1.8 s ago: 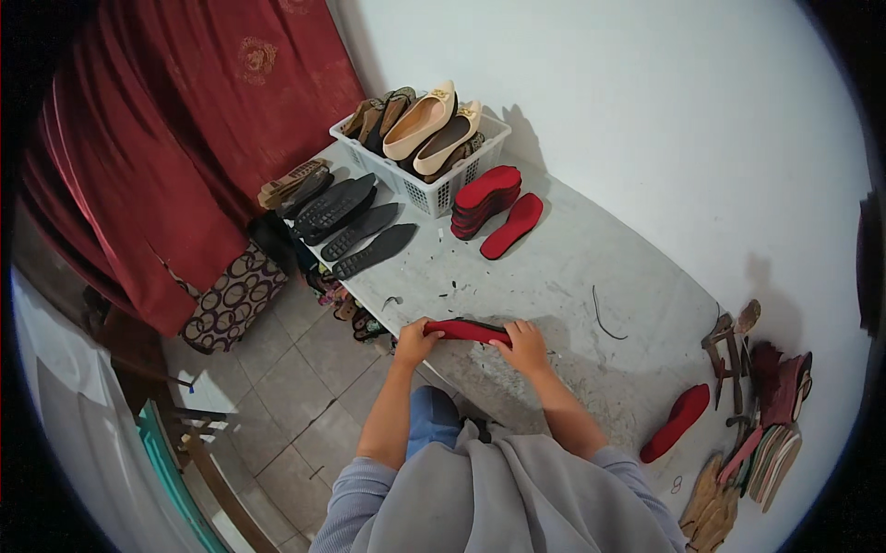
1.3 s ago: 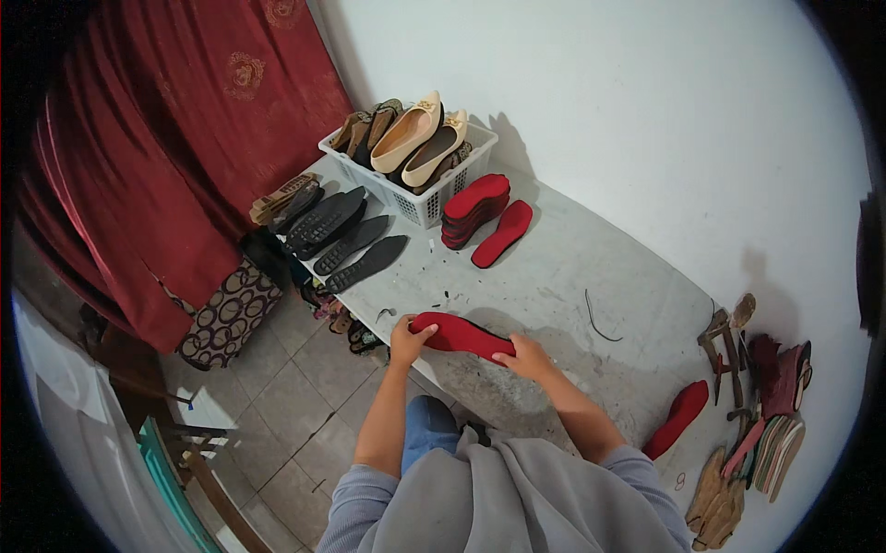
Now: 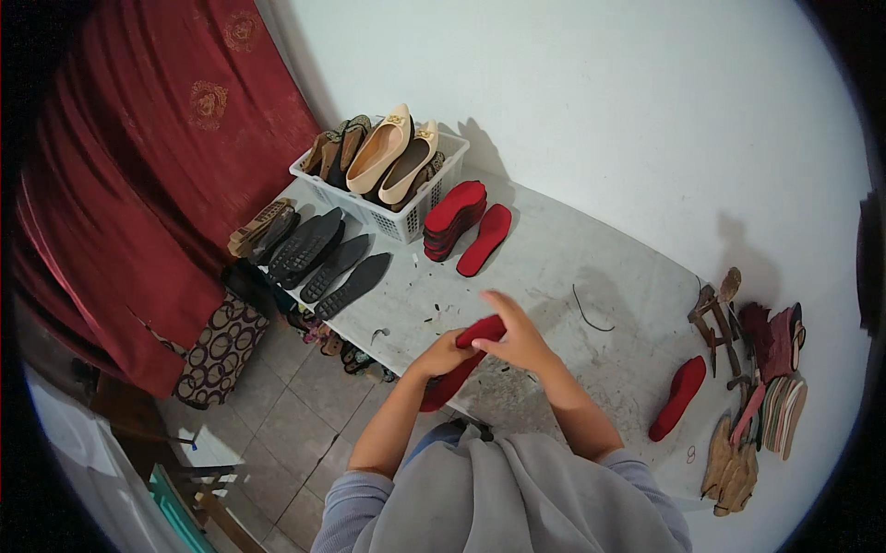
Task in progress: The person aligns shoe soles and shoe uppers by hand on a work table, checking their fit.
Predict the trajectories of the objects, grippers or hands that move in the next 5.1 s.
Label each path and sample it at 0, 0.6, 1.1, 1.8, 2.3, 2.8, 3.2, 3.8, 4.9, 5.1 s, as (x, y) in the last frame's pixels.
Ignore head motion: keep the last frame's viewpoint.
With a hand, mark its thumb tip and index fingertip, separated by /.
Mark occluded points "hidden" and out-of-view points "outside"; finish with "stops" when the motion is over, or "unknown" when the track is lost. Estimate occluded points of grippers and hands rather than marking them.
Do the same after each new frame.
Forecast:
red insole paired with black sole: (464, 361) (496, 349) (490, 356) (488, 356) (483, 355) (481, 360) (481, 358) (478, 351) (487, 355) (490, 356)
left hand: (480, 342)/(483, 334) (469, 356)/(464, 348) (476, 367)/(471, 356) (469, 363)/(467, 342) (464, 365)/(465, 347) (478, 367)/(478, 355) (475, 366)/(476, 353) (465, 360)/(462, 343) (470, 364)/(466, 356) (470, 365)/(465, 357)
right hand: (479, 342)/(486, 293) (521, 351)/(531, 346) (501, 364)/(504, 351) (503, 365)/(516, 357) (499, 367)/(507, 355) (487, 367)/(494, 360) (488, 367)/(488, 358) (475, 364)/(486, 353) (499, 364)/(509, 358) (507, 365)/(517, 359)

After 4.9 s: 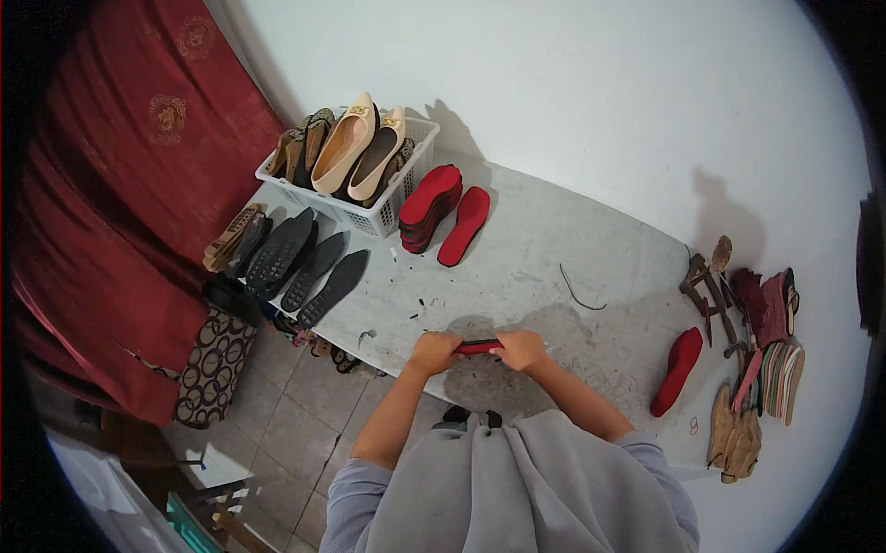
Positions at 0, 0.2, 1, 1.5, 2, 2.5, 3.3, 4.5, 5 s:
red insole paired with black sole: (478, 347) (480, 348) (497, 311) (469, 230) (469, 221) stops
red insole: (678, 371) (678, 371) (678, 371) (678, 371) (678, 371) (678, 371) (655, 323) (413, 314) (440, 312)
left hand: (461, 357)/(456, 349) (461, 357)/(455, 350) (472, 341)/(462, 324) (461, 280)/(446, 250) (469, 271)/(447, 245) (475, 323)/(469, 296) (463, 357)/(461, 344) (405, 329)/(413, 317) (359, 300)/(339, 277)
right hand: (491, 353)/(500, 347) (499, 354)/(508, 347) (525, 300)/(526, 298) (488, 217)/(499, 213) (479, 212)/(494, 202) (620, 340)/(645, 332) (639, 367)/(666, 356) (408, 343)/(431, 288) (429, 339)/(461, 298)

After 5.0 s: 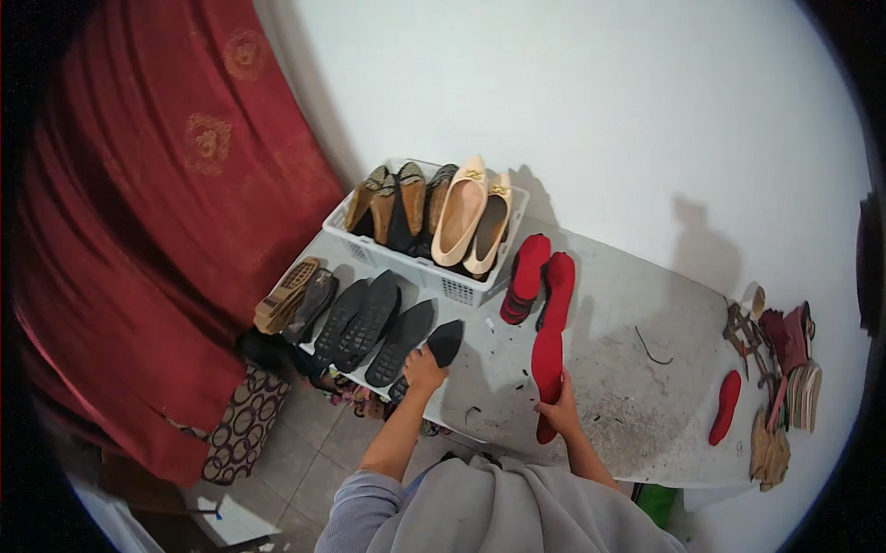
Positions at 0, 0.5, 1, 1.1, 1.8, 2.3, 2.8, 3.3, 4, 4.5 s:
red insole: (548, 382) (580, 387) (619, 406) (622, 412) (618, 414) (634, 389) (637, 394) (640, 399) (630, 406) (581, 404)
black pointed shoe sole: (431, 355) (470, 358) (586, 387) (601, 396) (609, 415) (611, 391) (624, 375) (626, 379) (597, 408) (581, 423)
left hand: (448, 371)/(423, 346) (479, 365)/(470, 362) (570, 380)/(583, 374) (582, 387)/(594, 380) (544, 394)/(582, 373) (567, 369)/(598, 362) (585, 374)/(624, 359) (599, 381)/(620, 364) (605, 377)/(611, 363) (514, 383)/(523, 367)
right hand: (535, 408)/(562, 366) (569, 412)/(593, 372) (598, 427)/(612, 390) (603, 432)/(615, 394) (605, 437)/(610, 400) (620, 416)/(644, 369) (619, 425)/(643, 370) unknown

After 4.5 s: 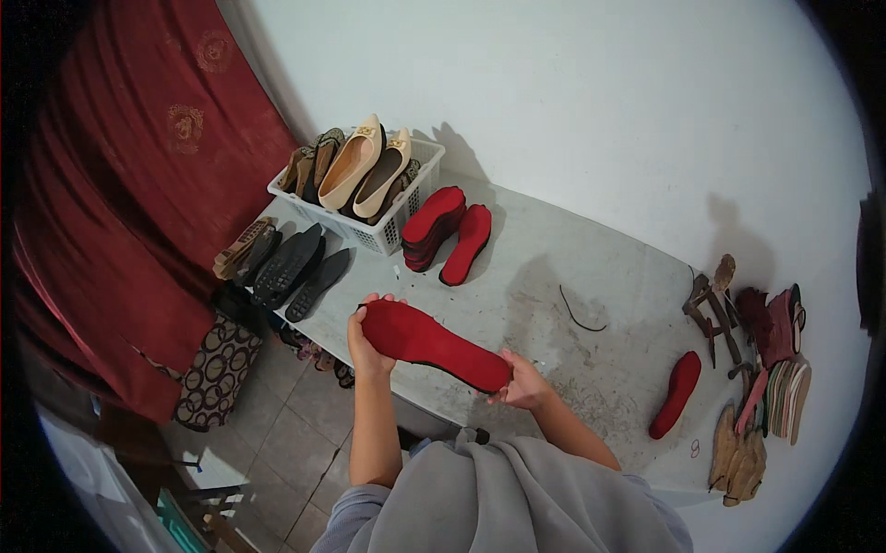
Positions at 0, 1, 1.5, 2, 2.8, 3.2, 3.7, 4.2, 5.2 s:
red insole: (436, 346) (465, 360) (473, 368) (457, 367) (456, 366) (457, 369) (457, 371) (458, 372) (469, 367)
black pointed shoe sole: (433, 366) (475, 348) (474, 361) (456, 357) (455, 358) (455, 361) (457, 363) (457, 365) (470, 362)
left hand: (361, 310)/(375, 297) (416, 355)/(419, 346) (447, 375)/(442, 361) (508, 379)/(501, 367) (504, 378)/(499, 366) (505, 381)/(500, 369) (504, 382)/(499, 369) (503, 384)/(495, 366) (468, 371)/(456, 365)
right hand: (506, 349)/(476, 362) (509, 378)/(511, 362) (513, 380)/(512, 365) (516, 381)/(515, 361) (519, 376)/(517, 361) (520, 378)/(520, 362) (516, 384)/(521, 365) (522, 385)/(526, 368) (481, 373)/(487, 366)

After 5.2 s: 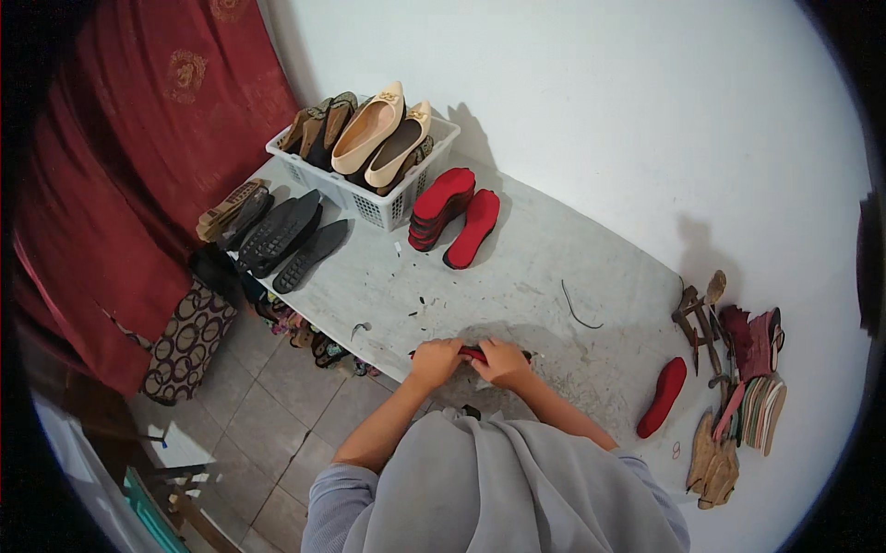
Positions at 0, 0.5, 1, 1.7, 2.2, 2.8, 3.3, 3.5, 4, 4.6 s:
red insole: (469, 354) (464, 353) (458, 349) (462, 352) (466, 354) (468, 330) (460, 309) (478, 307) (440, 351) (468, 343)
black pointed shoe sole: (471, 348) (463, 346) (457, 343) (462, 347) (467, 347) (475, 313) (482, 296) (485, 289) (440, 344) (467, 338)
left hand: (468, 358)/(456, 351) (449, 356)/(442, 347) (452, 355)/(441, 349) (449, 360)/(442, 349) (447, 359)/(440, 348) (432, 329)/(431, 313) (456, 301)/(438, 279) (472, 316)/(476, 292) (477, 351)/(487, 339) (465, 349)/(465, 341)
right hand: (481, 361)/(486, 354) (472, 359)/(481, 352) (462, 356)/(470, 345) (471, 362)/(486, 352) (487, 365)/(502, 355) (503, 346)/(507, 341) (478, 345)/(475, 336) (491, 335)/(503, 305) (502, 351)/(504, 343) (484, 348)/(495, 342)

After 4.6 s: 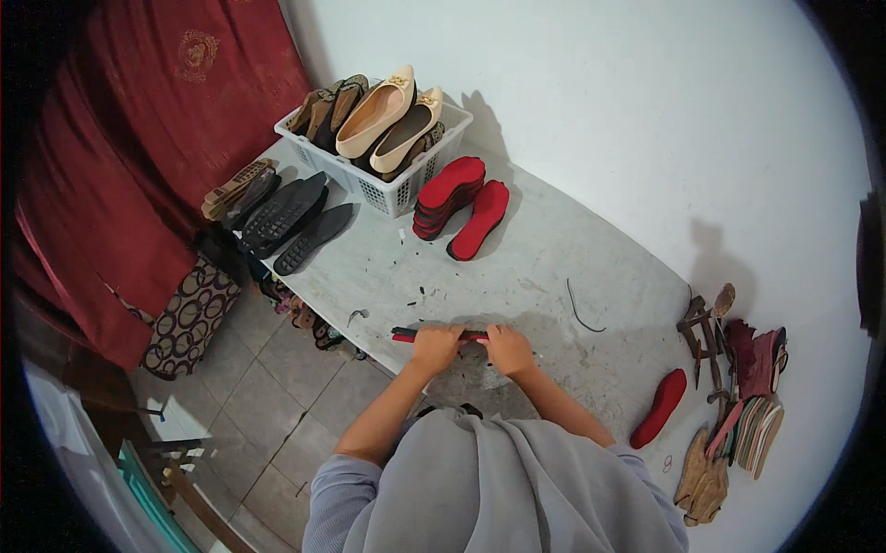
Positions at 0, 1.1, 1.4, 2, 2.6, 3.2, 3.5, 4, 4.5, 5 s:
red insole: (464, 337) (446, 342) (445, 340) (442, 344) (454, 333) (477, 322) (497, 246) (481, 215) stops
black pointed shoe sole: (464, 332) (446, 337) (442, 334) (438, 337) (454, 326) (476, 311) (531, 217) (489, 227) stops
left hand: (461, 343)/(461, 334) (430, 354)/(428, 338) (420, 349)/(407, 327) (413, 350)/(406, 331) (437, 346)/(434, 332) (441, 340)/(439, 325) (471, 285)/(459, 259) (471, 262)/(454, 239) (472, 265)/(454, 234) (518, 342)/(512, 313)
right hand: (480, 343)/(491, 337) (460, 348)/(462, 336) (453, 346)/(455, 335) (446, 351)/(449, 337) (474, 339)/(482, 330) (504, 325)/(512, 318) (519, 233)/(529, 234) (490, 198)/(500, 193) (518, 228)/(534, 219) (630, 399)/(653, 394)

